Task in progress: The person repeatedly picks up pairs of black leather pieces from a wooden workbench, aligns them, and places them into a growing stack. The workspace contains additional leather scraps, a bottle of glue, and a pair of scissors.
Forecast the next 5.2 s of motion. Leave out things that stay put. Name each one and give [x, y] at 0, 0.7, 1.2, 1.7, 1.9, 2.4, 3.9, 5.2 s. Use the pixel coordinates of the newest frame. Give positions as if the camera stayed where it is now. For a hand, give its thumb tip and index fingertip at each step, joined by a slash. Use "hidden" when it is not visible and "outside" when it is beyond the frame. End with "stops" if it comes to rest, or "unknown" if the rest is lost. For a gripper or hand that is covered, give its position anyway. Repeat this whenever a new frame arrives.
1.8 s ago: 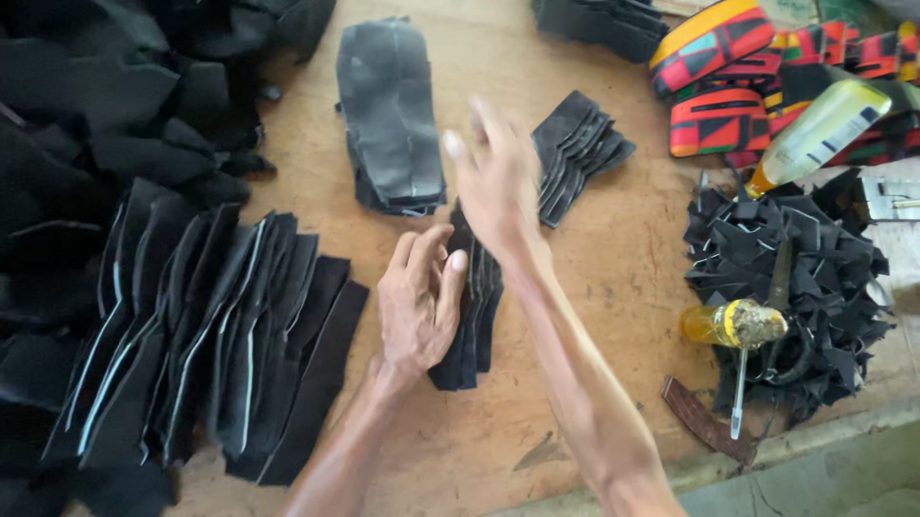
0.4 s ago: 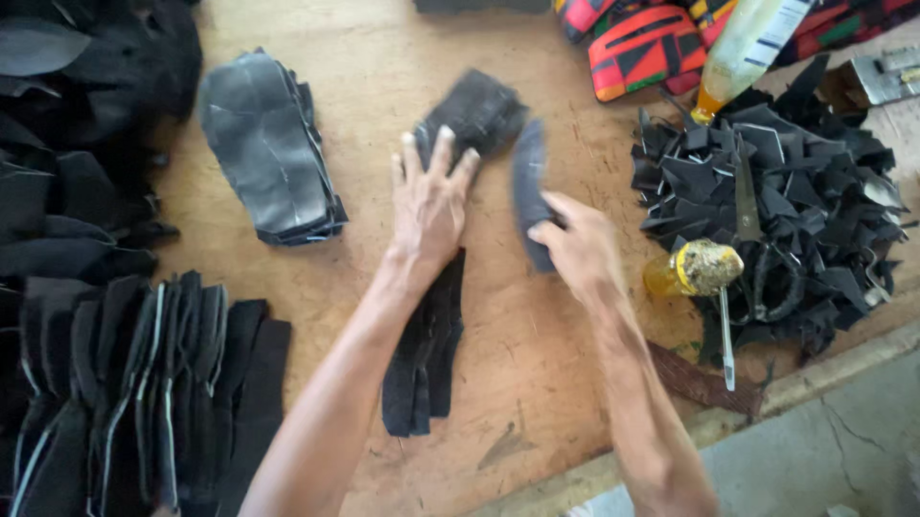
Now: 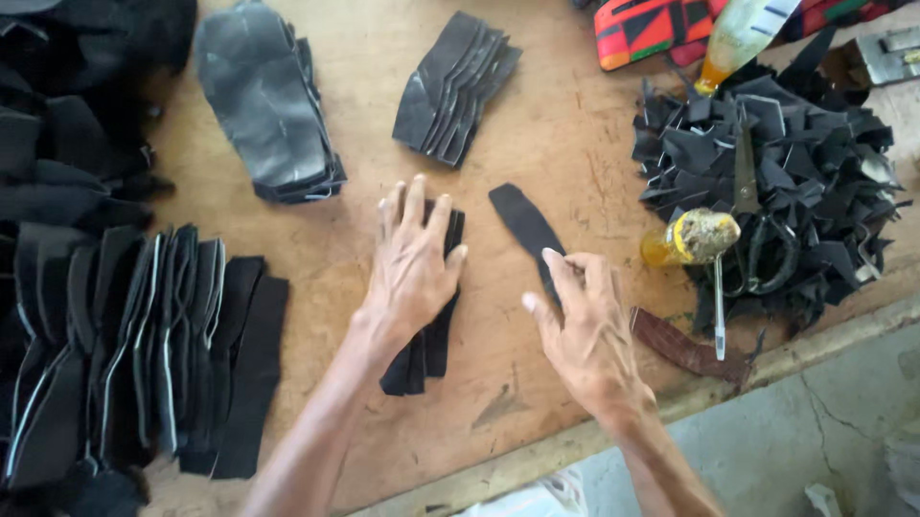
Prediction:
wide black leather strip: [536, 237] [537, 252] [537, 252] [555, 275] [558, 312] [553, 342] [540, 343] [532, 351]
narrow black leather strip: hidden [522, 332] [463, 310] [474, 321] [482, 332] [504, 343] [498, 342] [495, 347]
left hand: [456, 245]/[444, 189] [416, 247]/[396, 201] [478, 302]/[481, 275] [473, 313]/[477, 295] [497, 332]/[495, 300] [518, 351]/[519, 314] stops
right hand: [529, 300]/[545, 254] [540, 335]/[546, 321] [526, 355]/[520, 338] [556, 283]/[557, 270] [571, 315]/[562, 291] [555, 348]/[549, 321] [540, 346]/[540, 323] [528, 349]/[521, 316]

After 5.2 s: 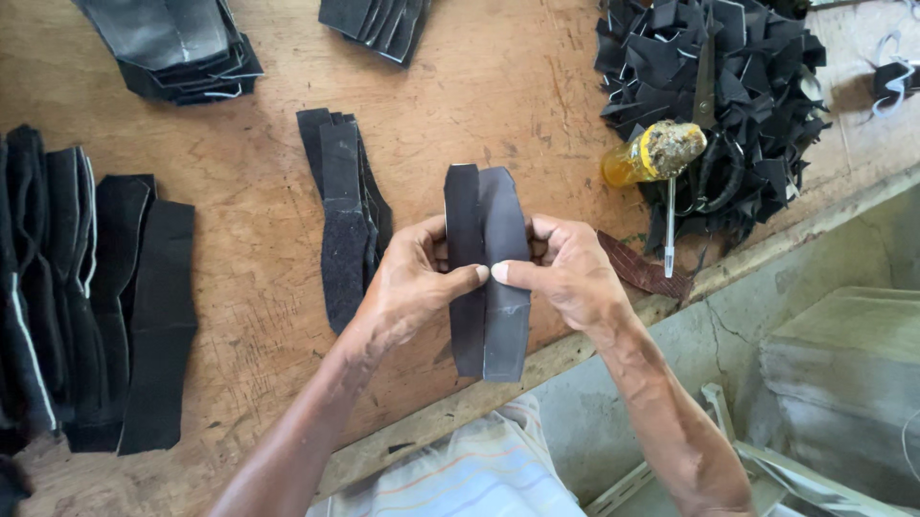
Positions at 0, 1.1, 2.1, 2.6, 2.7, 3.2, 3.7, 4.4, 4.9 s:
wide black leather strip: [506, 273] [512, 277] [513, 282] [512, 279] [511, 278] [508, 277] [512, 289] [510, 295] [513, 301]
narrow black leather strip: [466, 271] [470, 261] [473, 268] [472, 264] [471, 262] [467, 261] [471, 280] [471, 288] [472, 294]
left hand: [487, 272]/[488, 232] [486, 269]/[485, 243] [491, 267]/[484, 231] [491, 263]/[481, 227] [490, 261]/[480, 226] [484, 260]/[479, 228] [486, 259]/[483, 221] [483, 259]/[482, 222] [480, 249]/[480, 219]
right hand: [502, 271]/[493, 235] [510, 266]/[508, 238] [512, 266]/[510, 234] [509, 256]/[512, 233] [510, 256]/[512, 233] [504, 259]/[508, 233] [508, 257]/[504, 222] [507, 265]/[506, 246] [504, 261]/[499, 224]

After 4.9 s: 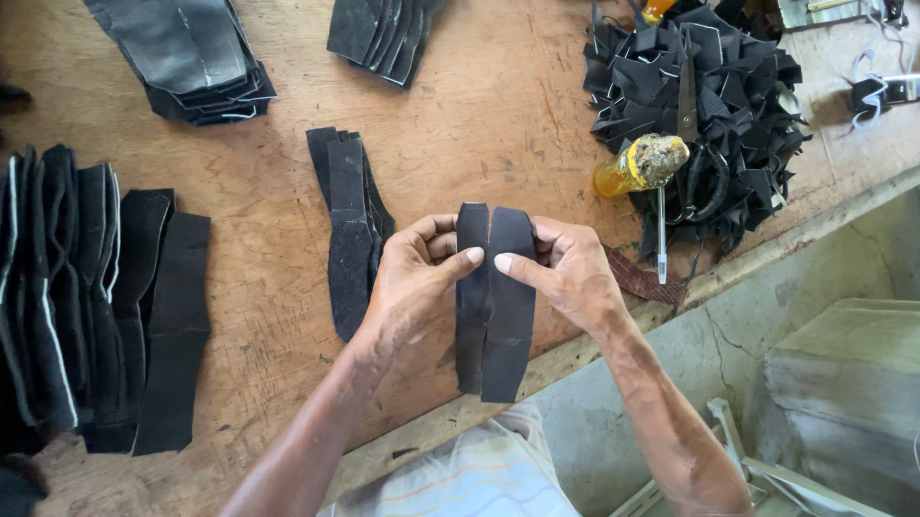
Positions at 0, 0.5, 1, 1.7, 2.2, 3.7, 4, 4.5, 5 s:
narrow black leather strip: [471, 296] [467, 298] [484, 308] [470, 304] [474, 308] [458, 309] [475, 311] stops
left hand: [478, 253]/[478, 225] [477, 255]/[475, 227] [490, 264]/[488, 235] [478, 251]/[476, 224] [477, 247]/[474, 216] [467, 245]/[456, 216] [470, 251]/[463, 216] [475, 257]/[468, 222] [476, 249]/[463, 212]
right hand: [501, 264]/[496, 230] [499, 263]/[491, 232] [513, 258]/[509, 243] [505, 254]/[500, 235] [502, 257]/[498, 242] [494, 245]/[493, 232] [494, 248]/[498, 230] [493, 253]/[498, 235] [501, 254]/[498, 243]

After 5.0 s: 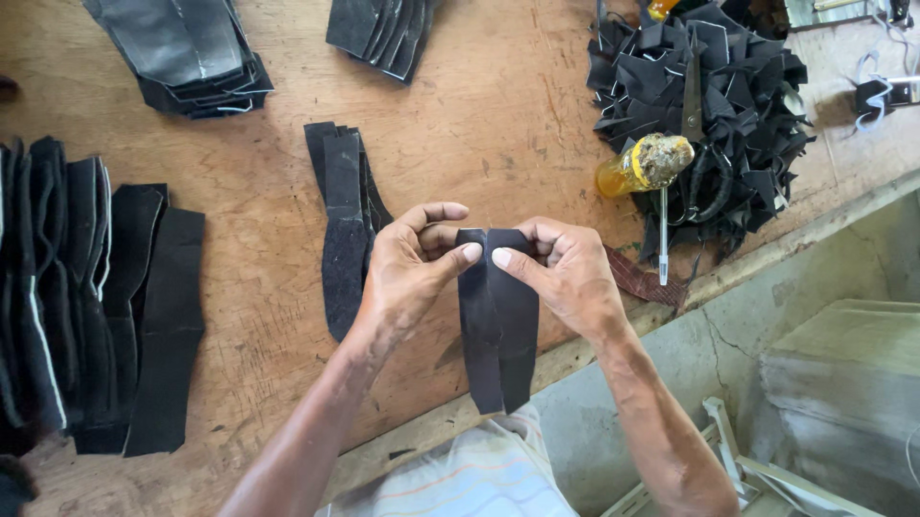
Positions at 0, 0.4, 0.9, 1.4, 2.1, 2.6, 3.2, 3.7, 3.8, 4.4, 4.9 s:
wide black leather strip: [517, 316] [516, 317] [512, 310] [511, 309] [515, 309] [515, 305] [511, 312] [516, 280] [521, 286] [540, 329] [492, 259]
narrow black leather strip: [479, 316] [479, 319] [477, 313] [478, 312] [479, 311] [478, 308] [473, 314] [478, 282] [483, 288] [518, 313] [530, 271]
left hand: [477, 250]/[464, 211] [476, 251]/[466, 215] [470, 250]/[459, 212] [476, 250]/[476, 217] [473, 244]/[467, 205] [481, 252]/[465, 209] [485, 260]/[474, 220] [486, 259]/[484, 234] [492, 276]/[488, 233] [509, 326]/[541, 294] [494, 281]/[493, 247]
right hand: [502, 255]/[499, 243] [495, 248]/[492, 243] [494, 246]/[490, 243] [490, 246]/[489, 241] [506, 242]/[500, 240] [511, 259]/[502, 242] [507, 256]/[501, 238] [514, 252]/[509, 229] [516, 254]/[511, 228] [584, 280]/[584, 243] [535, 260]/[528, 214]

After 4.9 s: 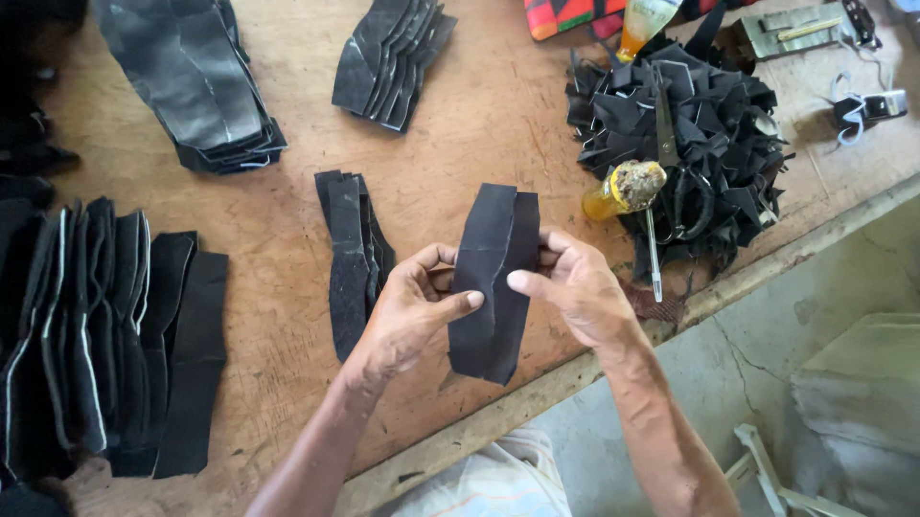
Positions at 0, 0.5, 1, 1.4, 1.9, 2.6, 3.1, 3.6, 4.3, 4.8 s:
wide black leather strip: [479, 279] [475, 298] [475, 300] [472, 299] [470, 293] [468, 309] [473, 308] [471, 299] [466, 294] [466, 275]
narrow black leather strip: [513, 287] [514, 295] [512, 298] [509, 294] [507, 288] [509, 311] [510, 301] [509, 294] [505, 282] [505, 272]
left hand: [481, 298]/[479, 268] [480, 293]/[474, 266] [486, 295]/[482, 258] [481, 287]/[479, 255] [473, 282]/[477, 254] [463, 273]/[465, 260] [475, 299]/[480, 262] [473, 280]/[469, 264] [464, 275]/[457, 249] [466, 270]/[461, 245]
right hand: [517, 277]/[510, 237] [499, 294]/[494, 265] [502, 280]/[496, 267] [496, 285]/[491, 257] [505, 288]/[492, 261] [496, 274]/[496, 263] [500, 301]/[495, 287] [496, 286]/[493, 275] [491, 281]/[487, 269] [488, 275]/[488, 265]

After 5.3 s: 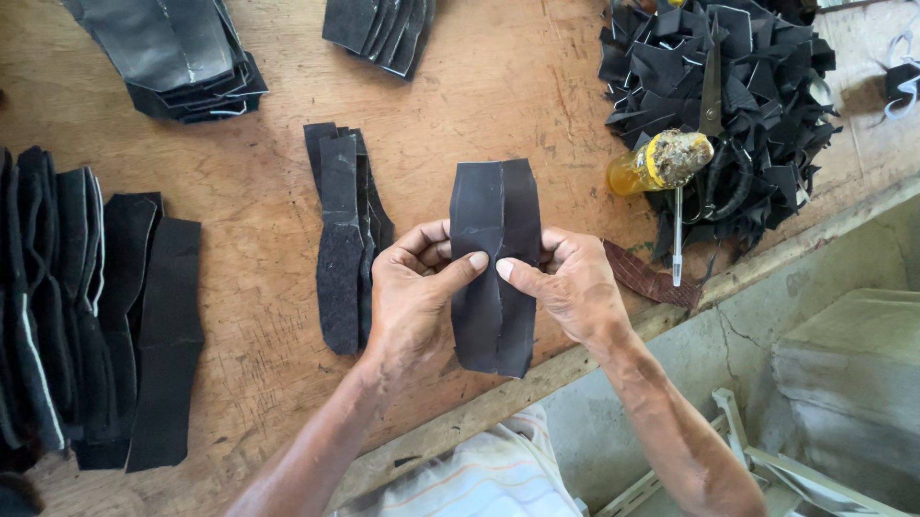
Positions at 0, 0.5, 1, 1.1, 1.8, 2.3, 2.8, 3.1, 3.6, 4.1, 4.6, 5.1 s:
wide black leather strip: [477, 267] [486, 277] [488, 286] [486, 287] [492, 274] [487, 289] [478, 296] [472, 290] [472, 290] [468, 290] [477, 295] [468, 299]
narrow black leather strip: [519, 267] [531, 275] [532, 283] [530, 283] [535, 273] [531, 289] [521, 301] [515, 295] [515, 293] [509, 293] [518, 298] [511, 303]
left hand: [480, 260]/[469, 228] [492, 277]/[494, 243] [495, 281]/[499, 252] [495, 281]/[498, 254] [485, 264]/[494, 243] [496, 282]/[499, 246] [492, 269]/[492, 242] [491, 260]/[488, 240] [489, 263]/[484, 242] [487, 261]/[479, 240] [497, 267]/[489, 243] [487, 265]/[482, 241]
right hand: [504, 268]/[501, 250] [522, 273]/[508, 260] [520, 277]/[507, 271] [518, 276]/[505, 270] [529, 267]/[508, 260] [517, 289]/[507, 260] [520, 281]/[510, 253] [515, 273]/[504, 247] [512, 265]/[505, 251] [509, 267]/[498, 245] [517, 265]/[511, 250] [511, 261]/[506, 249]

